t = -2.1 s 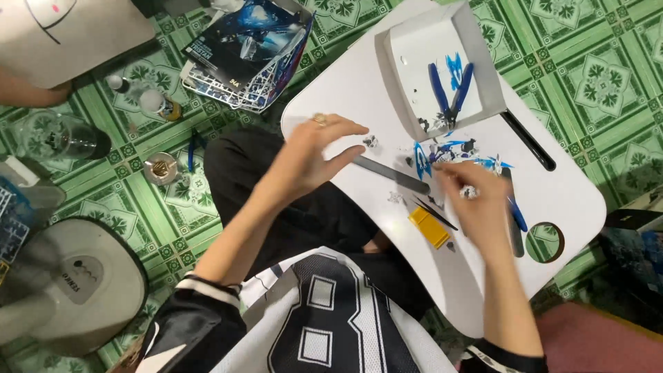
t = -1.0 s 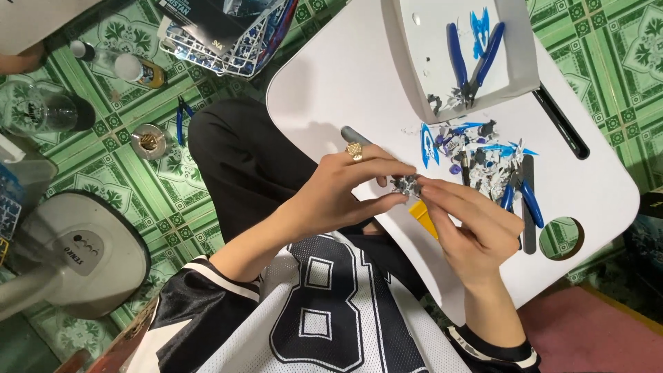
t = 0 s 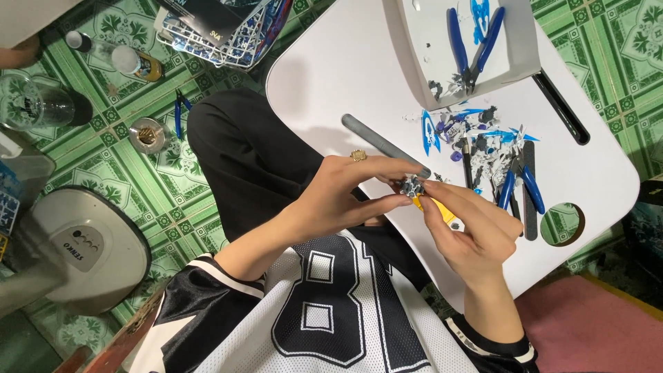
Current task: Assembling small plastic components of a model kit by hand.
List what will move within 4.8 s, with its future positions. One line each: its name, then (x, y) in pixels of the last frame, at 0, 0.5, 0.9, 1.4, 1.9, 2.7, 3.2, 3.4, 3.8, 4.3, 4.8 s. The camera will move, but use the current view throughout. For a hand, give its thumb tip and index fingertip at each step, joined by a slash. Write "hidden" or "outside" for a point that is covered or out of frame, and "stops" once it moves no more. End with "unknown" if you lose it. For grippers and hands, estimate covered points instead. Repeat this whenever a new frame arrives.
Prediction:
grey and white model sub-assembly: (411, 186) (413, 190) (413, 189) (407, 191) (372, 172) (391, 181) (398, 195) (399, 197) (398, 201) (399, 211) (401, 218)
small white plastic armor piece: (401, 182) (401, 182) (401, 182) (401, 182) (402, 175) (429, 197) (438, 207) (439, 206) (435, 210) (437, 221) (419, 228)
left hand: (407, 199)/(421, 167) (405, 202)/(411, 182) (405, 201)/(411, 181) (397, 201)/(404, 181) (370, 184)/(371, 165) (389, 193)/(389, 174) (392, 208)/(394, 187) (392, 210)/(393, 188) (394, 212)/(401, 189) (389, 220)/(403, 203) (389, 229)/(402, 213)
right hand: (425, 193)/(428, 190) (427, 193)/(431, 195) (426, 190)/(431, 188) (436, 169)/(435, 160) (404, 185)/(410, 168) (407, 202)/(422, 184) (414, 214)/(431, 191) (422, 214)/(435, 189) (427, 218)/(438, 196) (432, 231)/(445, 205) (419, 235)/(428, 217)

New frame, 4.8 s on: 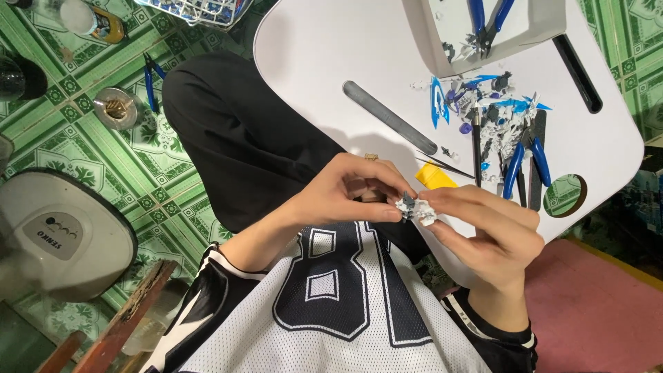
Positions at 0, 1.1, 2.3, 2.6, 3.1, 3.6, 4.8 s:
grey and white model sub-assembly: (407, 205) (407, 206) (418, 200) (417, 198) (428, 234) (419, 218) (416, 215)
small white plastic armor piece: (424, 212) (411, 213) (417, 206) (419, 204) (434, 241) (424, 226) (419, 221)
left hand: (394, 217)/(408, 199) (398, 222)/(407, 200) (410, 215)/(416, 189) (412, 215)/(417, 186) (423, 240)/(425, 227) (410, 229)/(417, 208) (407, 223)/(415, 204)
right hand: (425, 222)/(436, 203) (416, 213)/(418, 207) (427, 204)/(429, 202) (422, 204)/(427, 200) (433, 239)/(438, 234) (423, 231)/(432, 218) (415, 233)/(426, 215)

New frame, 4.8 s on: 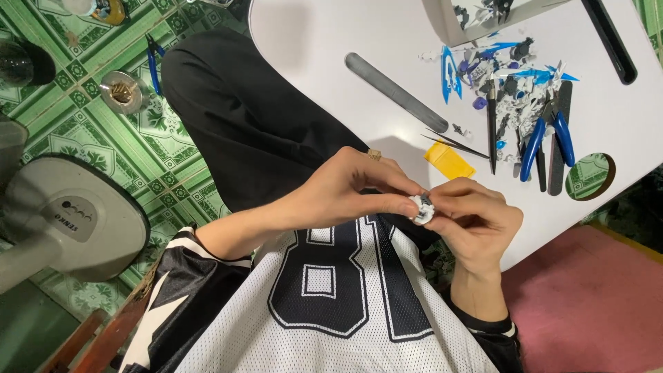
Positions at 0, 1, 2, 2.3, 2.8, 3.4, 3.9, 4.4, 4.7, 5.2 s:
grey and white model sub-assembly: (423, 204) (433, 198) (420, 195) (427, 198) (426, 218) (424, 231) (428, 234) (436, 234) (441, 241) (445, 243)
small white plastic armor piece: (423, 212) (433, 206) (424, 200) (429, 203) (427, 222) (425, 234) (429, 237) (437, 237) (442, 244) (445, 247)
left hand: (412, 213)/(421, 193) (424, 212)/(435, 188) (419, 217)/(409, 184) (419, 215)/(423, 194) (413, 225)/(427, 212) (408, 234)/(419, 223) (413, 236)/(427, 227) (418, 238)/(417, 228) (424, 247)/(439, 237) (428, 245)/(445, 238)
right hand: (421, 222)/(434, 204) (427, 216)/(444, 196) (423, 210)/(435, 194) (422, 211)/(440, 194) (426, 223)/(440, 210) (425, 236)/(434, 224) (431, 235)/(440, 226) (437, 234)/(448, 227) (440, 245)/(453, 228) (442, 245)/(452, 226)

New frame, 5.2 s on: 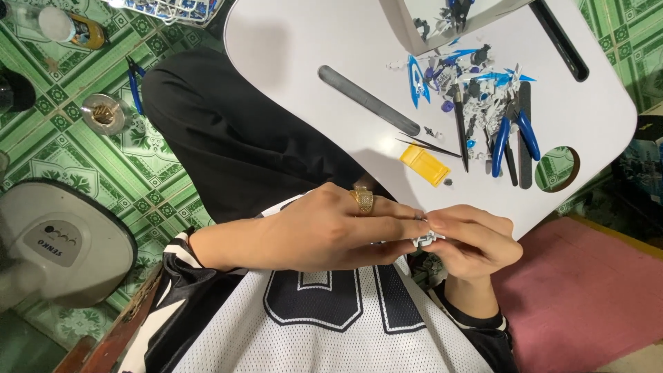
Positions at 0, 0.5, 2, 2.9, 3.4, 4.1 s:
grey and white model sub-assembly: (425, 238) (421, 243) (412, 220) (418, 217) (421, 214) (424, 201)
small white plastic armor piece: (425, 241) (421, 246) (410, 224) (418, 219) (421, 216) (424, 203)
left hand: (408, 240)/(423, 232) (397, 250)/(404, 238) (412, 237)/(416, 208) (427, 230)/(437, 217) (426, 223)/(441, 207) (435, 209)/(437, 191)
right hand: (423, 242)/(431, 223) (415, 246)/(434, 229) (427, 223)/(429, 223) (428, 214)/(438, 212) (431, 215)/(438, 205) (458, 203)/(424, 186)

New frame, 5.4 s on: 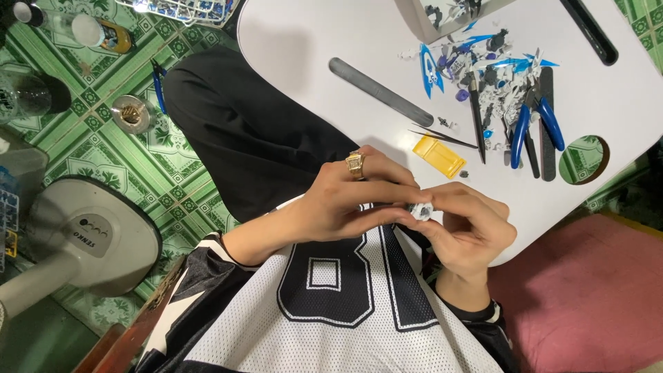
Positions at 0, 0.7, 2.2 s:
grey and white model sub-assembly: (423, 210) (435, 202) (421, 202)
small white plastic armor piece: (422, 212) (433, 204) (421, 205)
left hand: (410, 216)/(421, 198) (418, 204)/(432, 189) (411, 209)/(422, 192)
right hand: (411, 221)/(426, 203) (428, 212)/(441, 182) (409, 210)/(424, 188)

